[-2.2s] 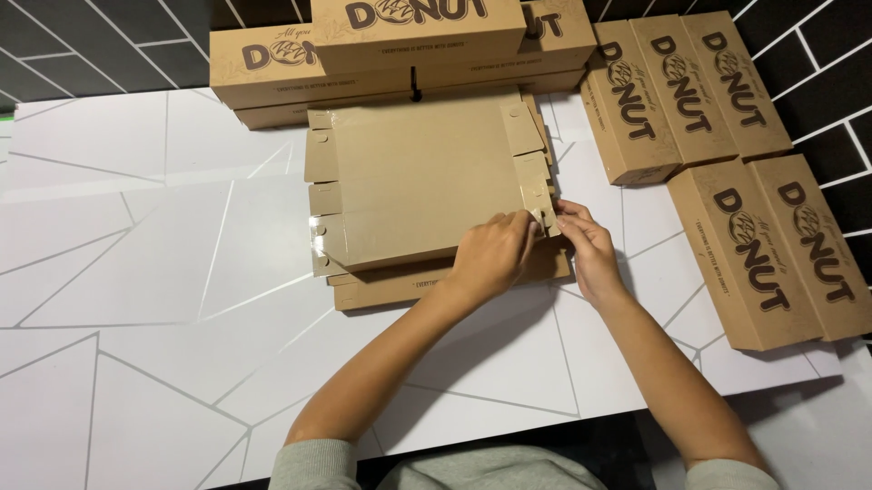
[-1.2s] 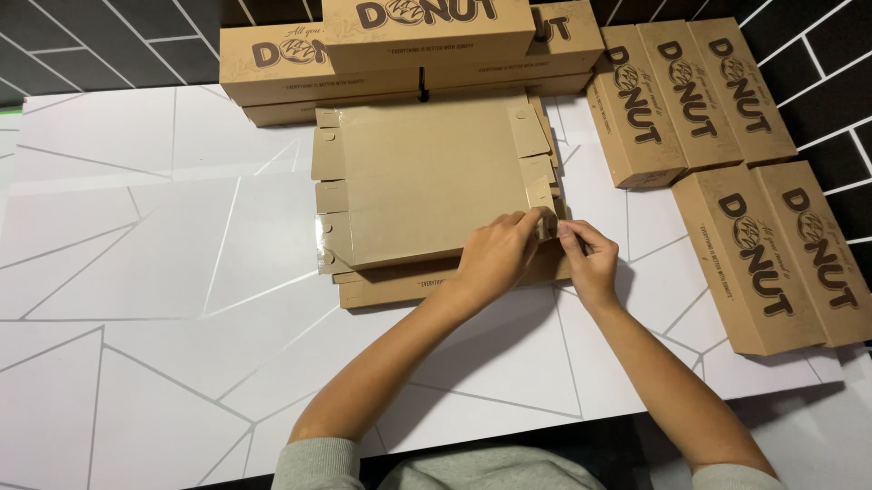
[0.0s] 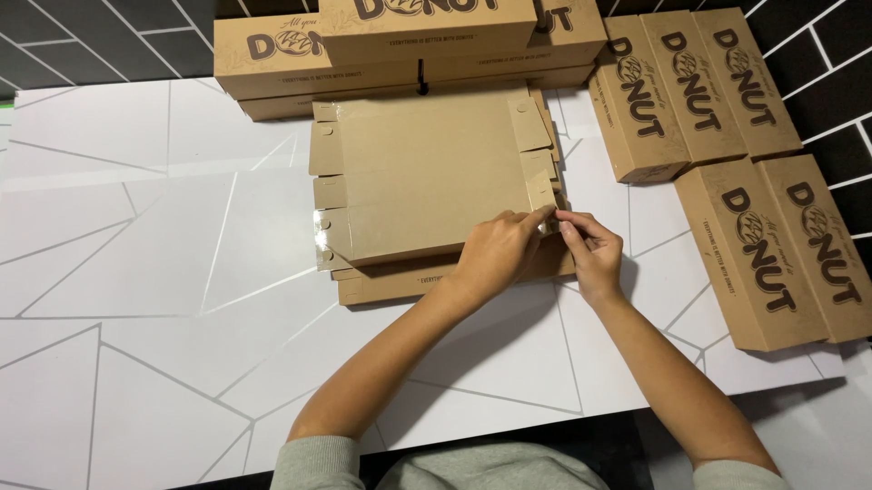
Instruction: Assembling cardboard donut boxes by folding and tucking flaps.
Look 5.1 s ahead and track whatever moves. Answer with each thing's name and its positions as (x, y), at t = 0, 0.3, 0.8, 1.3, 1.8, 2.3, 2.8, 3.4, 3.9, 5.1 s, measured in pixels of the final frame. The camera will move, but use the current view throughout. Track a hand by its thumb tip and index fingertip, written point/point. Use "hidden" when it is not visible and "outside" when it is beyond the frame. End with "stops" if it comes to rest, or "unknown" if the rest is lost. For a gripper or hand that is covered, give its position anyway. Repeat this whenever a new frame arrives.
left hand: (532, 236)/(545, 214) (530, 234)/(535, 208) (535, 233)/(532, 229) (537, 236)/(534, 221) (534, 233)/(541, 202) (531, 232)/(539, 218) (530, 237)/(544, 223) (537, 234)/(523, 223) (529, 238)/(520, 219) (542, 266)/(541, 238)
right hand: (562, 222)/(557, 213) (555, 228)/(552, 215) (561, 225)/(561, 211) (553, 230)/(555, 213) (555, 227)/(559, 208) (554, 227)/(560, 206) (552, 232)/(553, 210) (541, 220)/(554, 196) (533, 218)/(543, 198) (538, 222)/(558, 218)

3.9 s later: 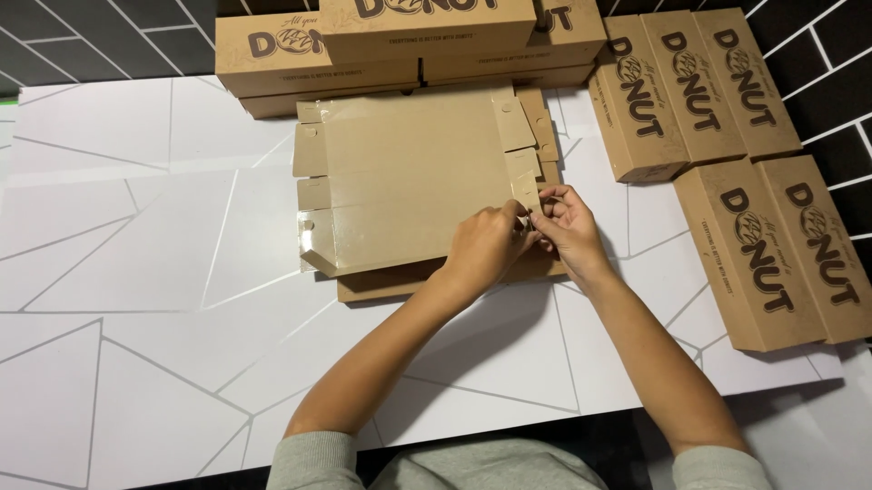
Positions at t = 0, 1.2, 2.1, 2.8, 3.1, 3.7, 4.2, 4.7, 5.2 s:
brown cardboard donut box: (416, 178) (431, 180) (444, 183) (445, 175) stops
left hand: (527, 237)/(518, 218) (540, 265)/(539, 237) (333, 241)/(330, 259) (328, 243)/(330, 245) (350, 250)/(347, 258) (362, 246)/(365, 256) stops
right hand: (532, 217)/(541, 197) (536, 221)/(556, 217) (480, 238)/(480, 231) (376, 275)/(354, 259) (382, 268)/(373, 243) (383, 264)/(368, 243) (382, 263)/(368, 243) (383, 262)/(367, 243) (384, 263)/(359, 223)

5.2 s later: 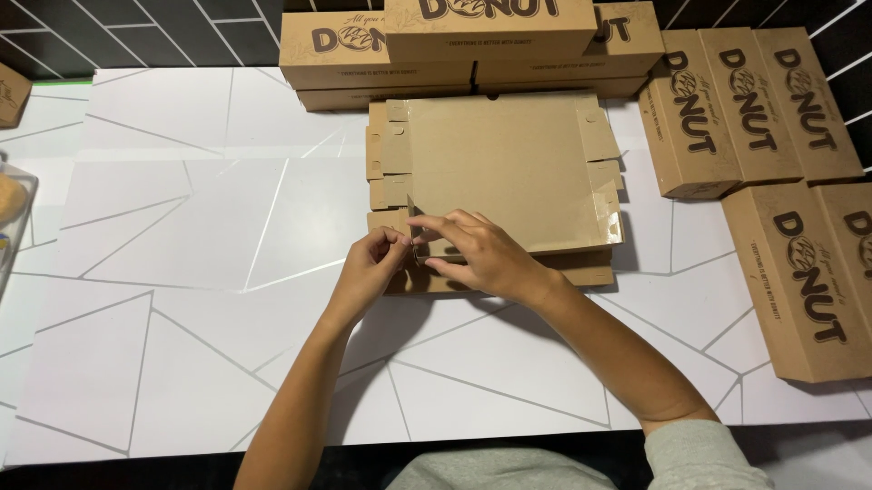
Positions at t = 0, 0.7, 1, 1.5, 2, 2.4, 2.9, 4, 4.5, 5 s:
left hand: (410, 239)/(410, 249) (415, 235)/(394, 214) (421, 245)/(393, 200) (417, 251)/(403, 208) (414, 245)/(404, 207) (409, 248)/(403, 210) (375, 203)/(365, 196) (385, 186)/(407, 187) (414, 193)/(400, 188) (404, 181)/(372, 167)
right hand: (430, 261)/(410, 220) (614, 199)/(624, 174) (615, 231)/(615, 186) (599, 230)/(590, 195) (598, 241)/(586, 193) (590, 246)/(580, 197) (618, 187)/(608, 204) (627, 167)/(577, 187) (575, 191)/(580, 187) (574, 175)/(608, 158)

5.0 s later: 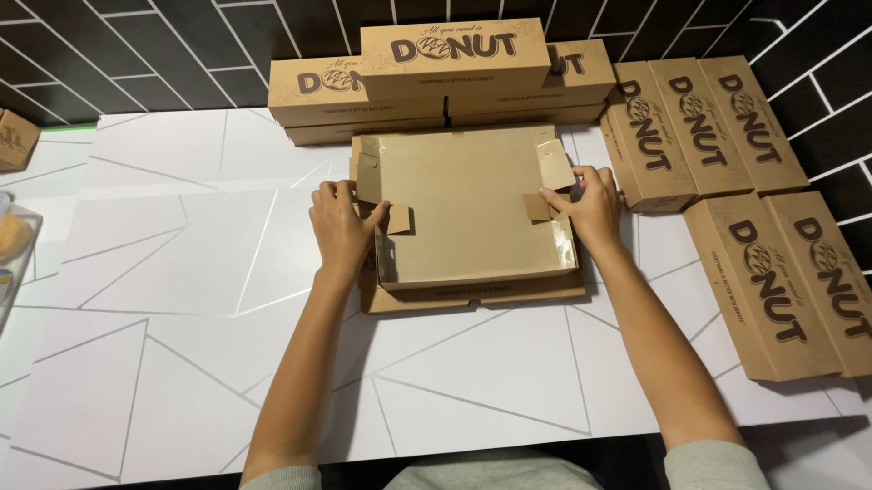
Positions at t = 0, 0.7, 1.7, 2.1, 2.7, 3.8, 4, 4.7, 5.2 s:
brown cardboard donut box: (466, 207) (468, 205) (470, 210) (468, 202) (446, 188) (426, 193) stops
left hand: (385, 204)/(354, 193) (384, 181)/(372, 180) (397, 184)/(388, 186) (398, 175)/(383, 184) (374, 170)/(361, 190) (516, 214)/(509, 203) (515, 212)/(508, 204) (506, 211)/(504, 211) (513, 216)/(506, 214)
right hand: (542, 193)/(573, 177) (552, 174)/(550, 166) (537, 181)/(546, 187) (543, 167)/(553, 186) (555, 166)/(547, 166) (507, 196)/(510, 192) (510, 198)/(511, 193) (518, 198)/(524, 194) (514, 198)/(519, 194)

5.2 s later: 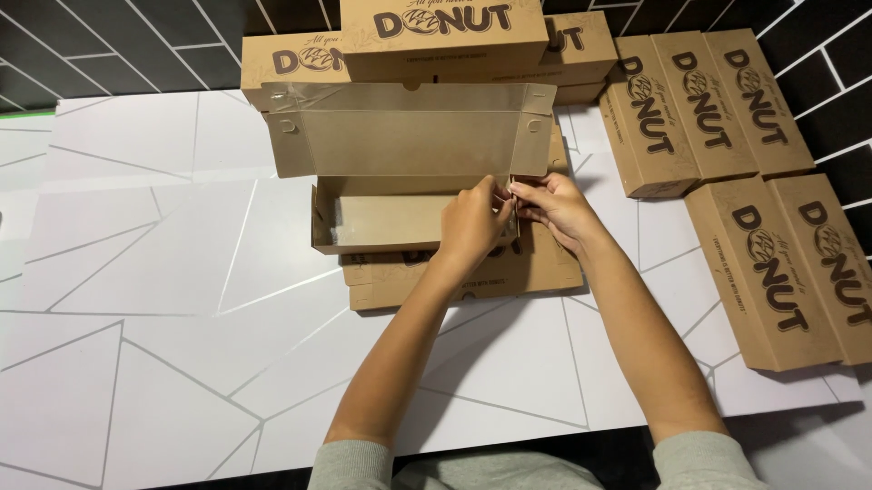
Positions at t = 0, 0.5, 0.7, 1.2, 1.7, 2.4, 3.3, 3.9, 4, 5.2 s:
brown cardboard donut box: (411, 182) (415, 182) (419, 176) (453, 173) stops
left hand: (510, 205)/(502, 204) (500, 222)/(506, 201) (508, 223)/(513, 209) (379, 168)/(372, 175) (362, 194)/(353, 195) (358, 206)/(353, 195) (356, 203)/(352, 206) (353, 201)/(356, 210) (356, 200)/(358, 210) (362, 192)/(356, 186)
right hand: (510, 186)/(515, 181) (518, 184)/(517, 182) (508, 197)/(520, 188) (539, 182)/(547, 164) (576, 144)/(603, 160) (378, 211)/(359, 182) (391, 214)/(363, 188) (391, 215)/(362, 187) (391, 217)/(363, 189) (393, 213)/(373, 188)

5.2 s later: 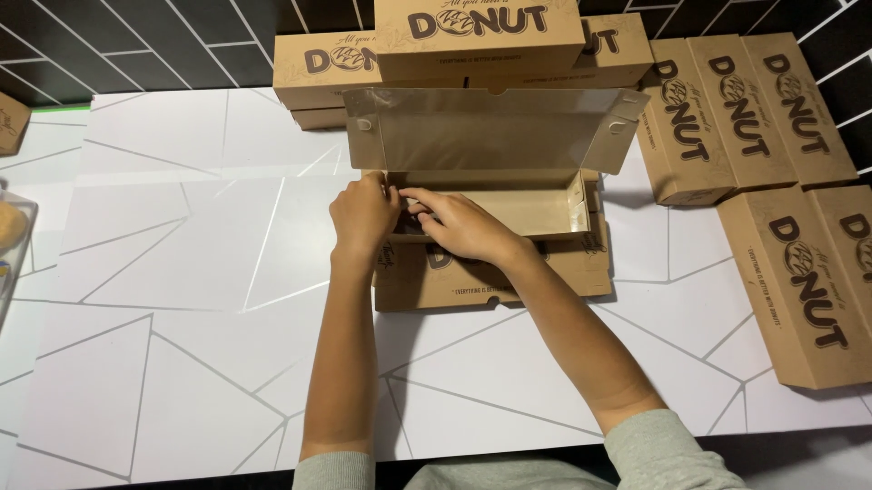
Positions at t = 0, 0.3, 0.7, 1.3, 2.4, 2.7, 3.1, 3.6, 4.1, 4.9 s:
brown cardboard donut box: (485, 177) (483, 178) (476, 176) (437, 168) (372, 195) (372, 198) (371, 201) (371, 196) (375, 192) (397, 190)
left hand: (389, 194)/(383, 187) (389, 194)/(367, 182) (380, 188)/(346, 156) (357, 154)/(302, 112) (474, 179)/(469, 177) (476, 176)/(470, 177) (480, 179)/(472, 178) (483, 178)/(475, 174) (484, 180)/(476, 168) (507, 188)/(510, 166)
right hand: (424, 217)/(403, 191) (430, 218)/(409, 195) (594, 124)/(604, 98) (577, 141)/(572, 107) (492, 174)/(493, 165) (491, 174)/(490, 168) (490, 174)/(490, 168) (496, 181)/(491, 165) (496, 180)/(485, 168) (514, 167)/(509, 146)

